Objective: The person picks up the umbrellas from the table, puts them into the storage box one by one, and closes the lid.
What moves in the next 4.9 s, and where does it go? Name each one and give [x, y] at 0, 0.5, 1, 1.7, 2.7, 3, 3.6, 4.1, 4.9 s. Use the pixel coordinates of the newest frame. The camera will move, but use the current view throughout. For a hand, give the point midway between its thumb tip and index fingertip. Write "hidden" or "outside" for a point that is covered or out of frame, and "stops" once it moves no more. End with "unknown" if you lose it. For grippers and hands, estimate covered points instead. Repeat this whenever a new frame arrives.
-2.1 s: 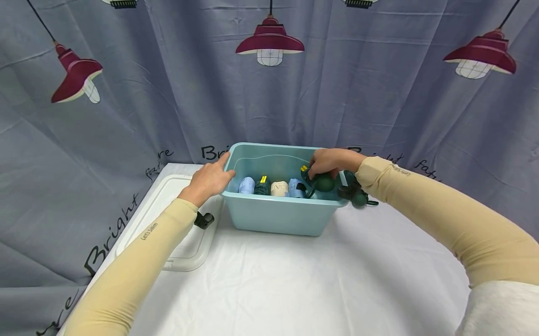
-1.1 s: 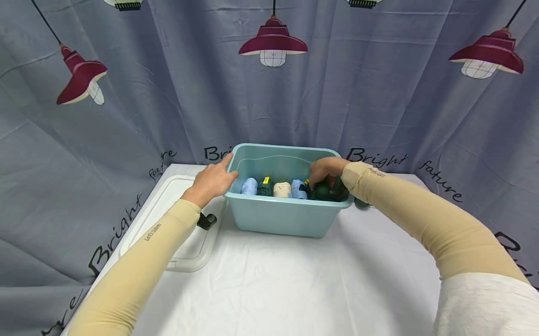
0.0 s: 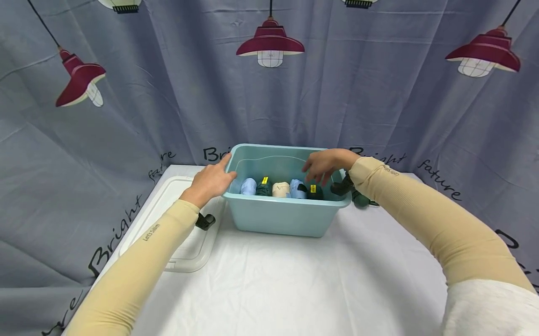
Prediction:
dark green folded umbrella: [359, 197] [359, 197] [359, 197] [359, 197] [359, 197] [359, 197] [361, 184] stops
right hand: [310, 176] [321, 164] [335, 152] [355, 149] [365, 160] [365, 166] [363, 176] [362, 178] [367, 174]

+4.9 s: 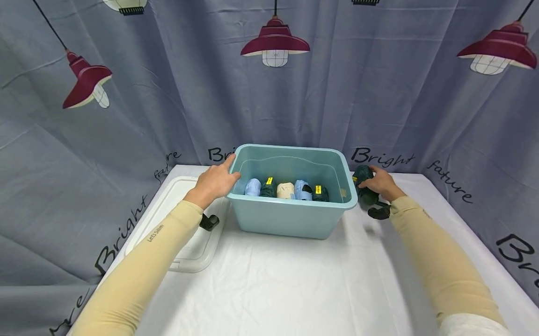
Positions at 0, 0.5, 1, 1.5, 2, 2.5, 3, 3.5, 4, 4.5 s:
dark green folded umbrella: [365, 187] [370, 175] [369, 163] [361, 157] [344, 161] [326, 172] [319, 178] [316, 183] [312, 187] [311, 188]
right hand: [373, 175] [378, 164] [375, 153] [364, 144] [344, 148] [323, 161] [316, 168] [313, 173] [310, 184] [314, 189]

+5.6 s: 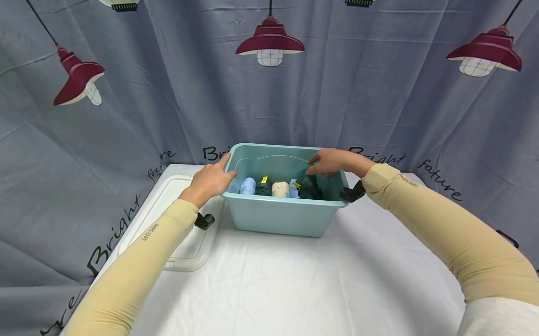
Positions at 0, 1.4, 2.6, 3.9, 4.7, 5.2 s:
white box lid with gray handle: [170, 219] [170, 219] [170, 219] [183, 218] [182, 218] [181, 214]
left hand: [239, 161] [239, 162] [210, 177] [193, 205] [190, 208] [188, 203]
right hand: [314, 169] [342, 165] stops

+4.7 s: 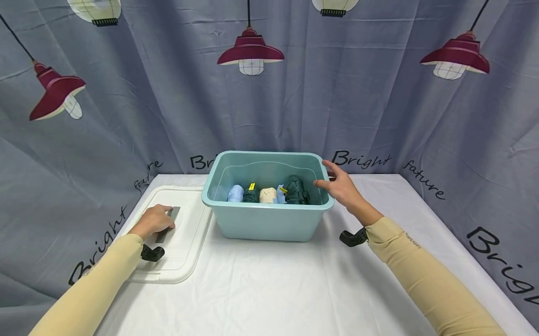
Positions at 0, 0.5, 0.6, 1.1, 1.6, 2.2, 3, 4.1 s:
white box lid with gray handle: [167, 228] [166, 223] [164, 220] [158, 195] [158, 169] [184, 156] [235, 178] [265, 179]
left hand: [177, 217] [174, 212] [173, 209] [167, 182] [169, 154] [199, 140] [247, 163] [276, 169]

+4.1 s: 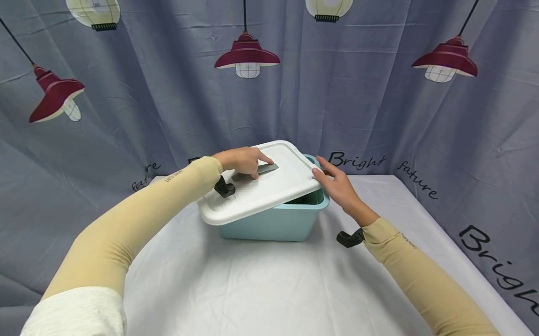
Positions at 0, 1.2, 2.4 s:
left hand: [272, 169] [214, 175] [225, 162]
right hand: [322, 163] [318, 168] [323, 187]

